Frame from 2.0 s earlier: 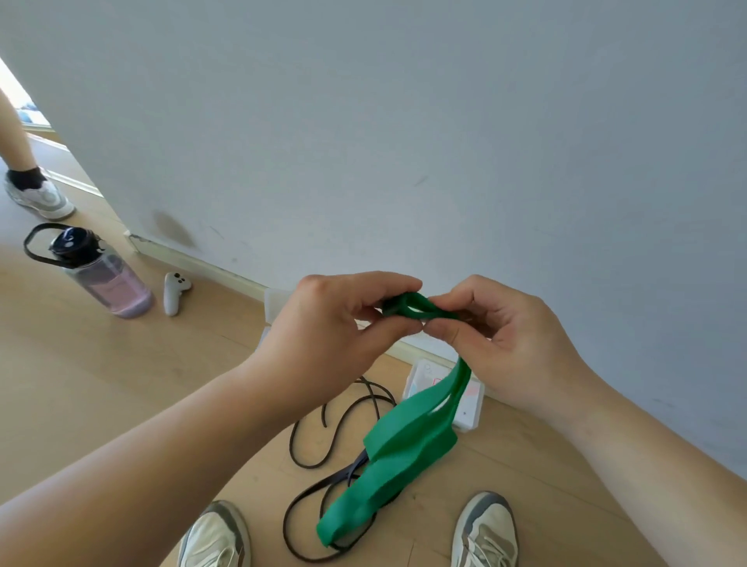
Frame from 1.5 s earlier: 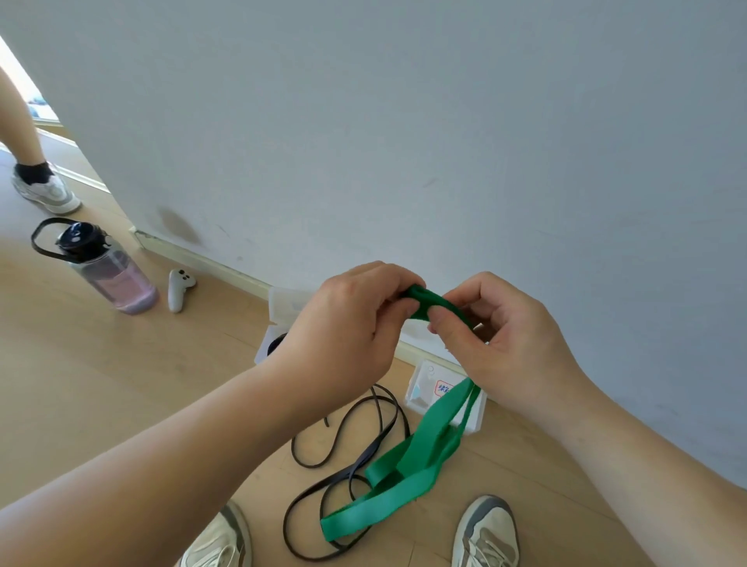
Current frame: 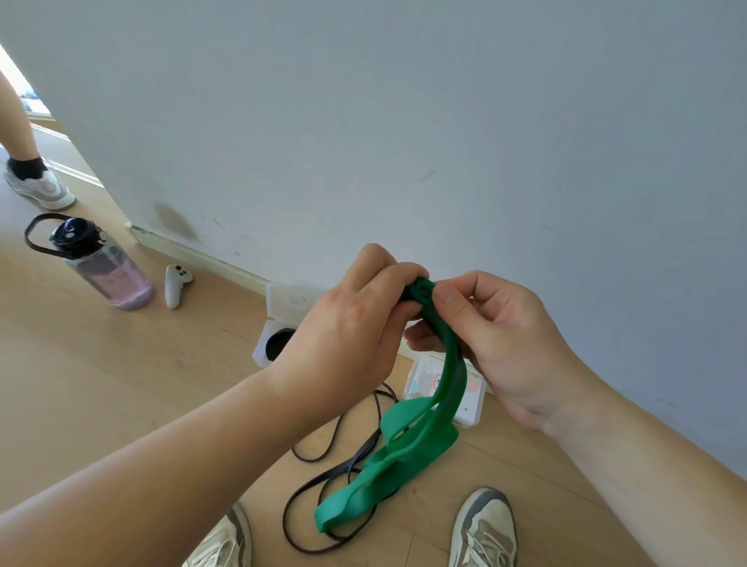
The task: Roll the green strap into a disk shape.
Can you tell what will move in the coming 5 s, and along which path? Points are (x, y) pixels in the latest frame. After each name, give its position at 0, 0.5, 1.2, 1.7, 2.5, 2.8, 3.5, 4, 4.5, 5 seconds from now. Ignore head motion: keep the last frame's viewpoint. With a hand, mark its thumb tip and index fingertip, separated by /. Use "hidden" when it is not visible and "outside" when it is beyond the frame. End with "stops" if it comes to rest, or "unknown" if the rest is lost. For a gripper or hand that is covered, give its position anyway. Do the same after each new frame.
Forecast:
green strap: (430, 419) (418, 409) (442, 389) (428, 371) (409, 347) (412, 329) (408, 351) (411, 276) (428, 332) (431, 316)
left hand: (402, 296)/(414, 273) (412, 278)/(393, 271) (419, 308)/(424, 254) (424, 287)/(388, 272) (397, 262)/(399, 250) (395, 251)/(391, 243) (401, 287)/(402, 245) (382, 222)/(379, 216) (419, 303)/(413, 262) (421, 296)/(398, 240)
right hand: (438, 290)/(426, 300) (445, 293)/(438, 275) (442, 294)/(427, 272) (441, 289)/(433, 263) (440, 289)/(449, 264) (433, 254)/(444, 232) (419, 277)/(389, 263) (452, 252)/(460, 211) (439, 288)/(422, 273) (447, 290)/(437, 244)

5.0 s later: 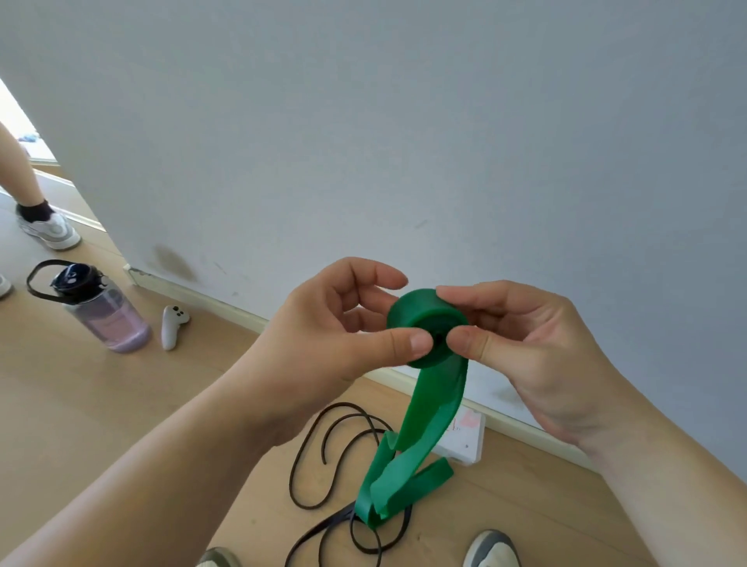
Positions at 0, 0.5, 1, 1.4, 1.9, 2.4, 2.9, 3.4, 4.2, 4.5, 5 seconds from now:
green strap: (437, 365) (422, 363) (413, 344) (425, 346) (418, 331) (419, 345) (418, 322) (414, 316) (419, 320) (420, 345) (426, 317)
left hand: (426, 347)/(402, 294) (415, 355)/(396, 307) (415, 356)/(402, 295) (405, 332)/(409, 304) (398, 318)/(406, 281) (403, 346)/(415, 291) (399, 319)/(390, 303) (390, 309)/(390, 276) (396, 316)/(389, 284) (404, 346)/(418, 302) (399, 314)/(387, 298)
right hand: (449, 341)/(438, 299) (448, 337)/(446, 304) (437, 346)/(411, 321) (443, 325)/(443, 300) (441, 331)/(444, 290) (444, 336)/(416, 312) (444, 321)/(442, 296) (436, 322)/(437, 275) (448, 318)/(445, 282) (434, 345)/(426, 317) (453, 314)/(449, 282)

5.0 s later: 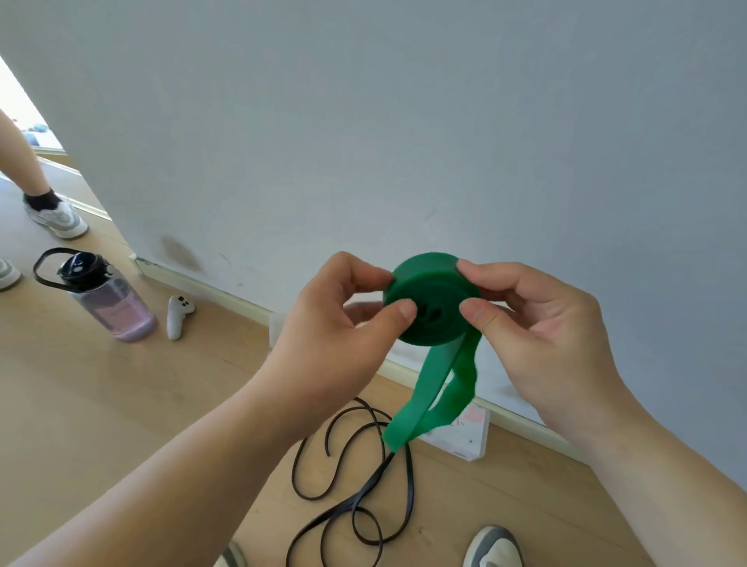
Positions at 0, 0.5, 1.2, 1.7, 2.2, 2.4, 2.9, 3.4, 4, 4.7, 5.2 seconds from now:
green strap: (433, 309) (421, 312) (424, 312) (424, 345) (441, 341) (441, 350) (433, 359) (443, 345) (442, 344) (448, 352) (442, 325)
left hand: (406, 306)/(394, 289) (395, 306)/(401, 265) (395, 304)/(402, 270) (423, 347)/(428, 305) (423, 343)/(407, 275) (430, 356)/(426, 303) (419, 351)/(428, 295) (425, 338)/(417, 295) (425, 351)/(409, 275) (425, 348)/(439, 295) (408, 311)/(409, 285)
right hand: (462, 307)/(459, 273) (446, 316)/(454, 277) (457, 312)/(464, 281) (447, 339)/(426, 324) (468, 321)/(454, 300) (461, 337)/(447, 322) (450, 347)/(452, 321) (460, 332)/(453, 306) (473, 326)/(471, 301) (463, 337)/(452, 306) (476, 327)/(477, 278)

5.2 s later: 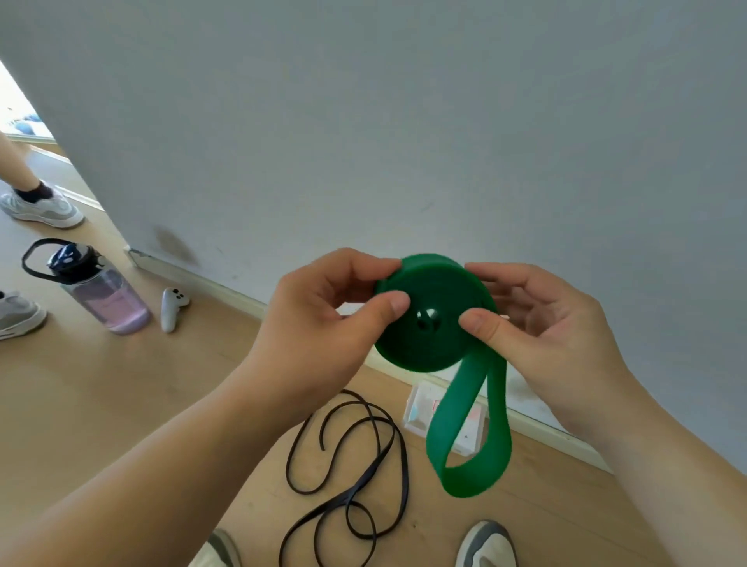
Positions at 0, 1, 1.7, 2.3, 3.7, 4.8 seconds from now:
green strap: (433, 318) (436, 363) (442, 339) (423, 320) (451, 389) (417, 446)
left hand: (398, 303)/(400, 277) (418, 341)/(427, 304) (415, 324)/(417, 293) (396, 306)/(393, 273) (439, 368)/(445, 333) (408, 429)/(407, 409)
right hand: (467, 320)/(470, 270) (449, 337)/(429, 322) (470, 317)/(464, 289) (460, 314)/(469, 286) (447, 361)/(444, 336) (437, 447)/(436, 415)

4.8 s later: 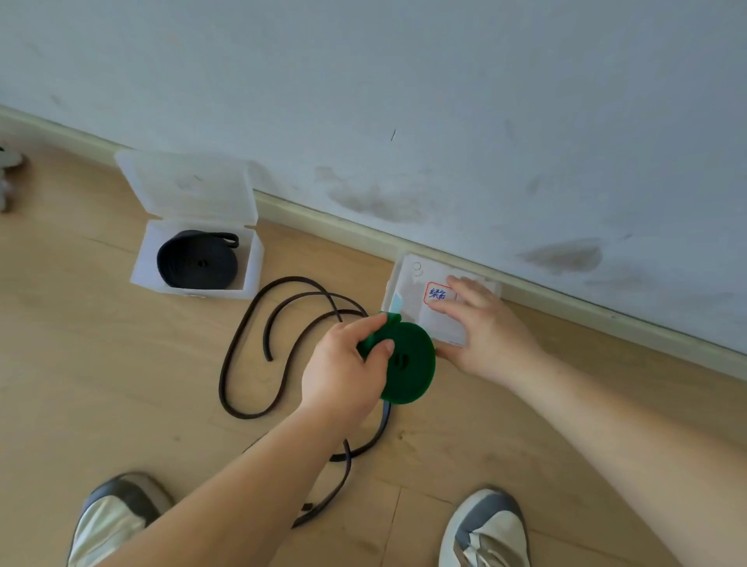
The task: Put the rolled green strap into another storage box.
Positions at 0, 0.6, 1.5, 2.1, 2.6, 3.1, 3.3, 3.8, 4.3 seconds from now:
green strap: (400, 360) (394, 358) (408, 320) (437, 322) (429, 356) (440, 373) (433, 378) stops
clear plastic box with labelled lid: (434, 299) (426, 299) (454, 300) (482, 327) (466, 347) (462, 337) stops
left hand: (386, 337)/(385, 306) (379, 335)/(378, 306) (392, 299)/(399, 272) (428, 300)/(446, 280) (417, 339)/(441, 318) (429, 352)/(456, 339) (424, 352)/(446, 339) (421, 343)/(432, 335) (416, 330)/(414, 334)
right hand: (432, 351)/(430, 306) (439, 331)/(431, 286) (495, 298)/(465, 258) (508, 280)/(527, 288) (460, 376)/(470, 334) (455, 363)/(455, 344) (452, 364)/(454, 350) (455, 366)/(444, 356) (441, 380)/(447, 351)

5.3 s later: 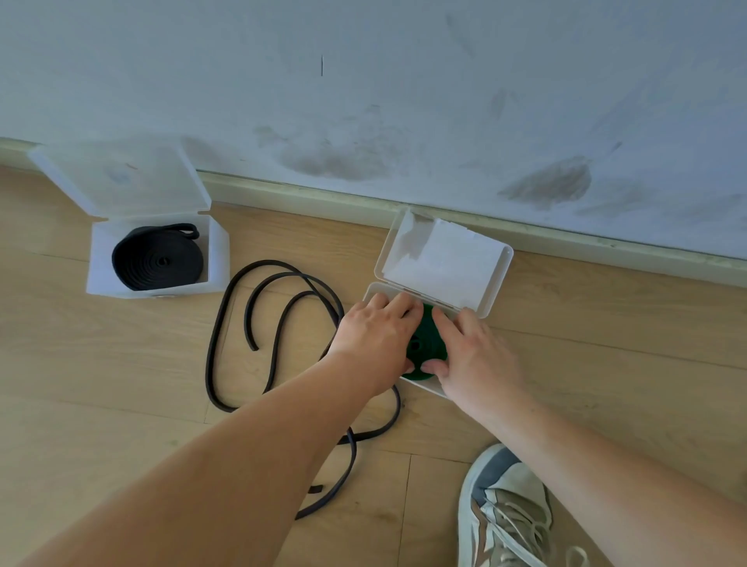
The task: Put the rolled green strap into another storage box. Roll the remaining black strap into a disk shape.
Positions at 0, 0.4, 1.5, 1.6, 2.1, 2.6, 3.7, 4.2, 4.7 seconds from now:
green strap: (425, 343) (412, 340) (444, 333) (445, 331) (445, 328) (436, 328) stops
thin black strap: (275, 362) (275, 362) (275, 362) (275, 362) (275, 362) (306, 388) hidden hidden hidden
left hand: (418, 355)/(424, 291) (376, 344)/(373, 316) (413, 336)/(441, 286) (419, 339)/(443, 288) (423, 327)/(429, 282) (267, 324)/(256, 309) outside/(46, 35) unknown
right hand: (420, 359)/(434, 303) (407, 372)/(433, 313) (440, 364)/(462, 304) (437, 362)/(459, 298) (436, 348)/(456, 285) (374, 334)/(375, 316) (106, 163)/(79, 144) unknown

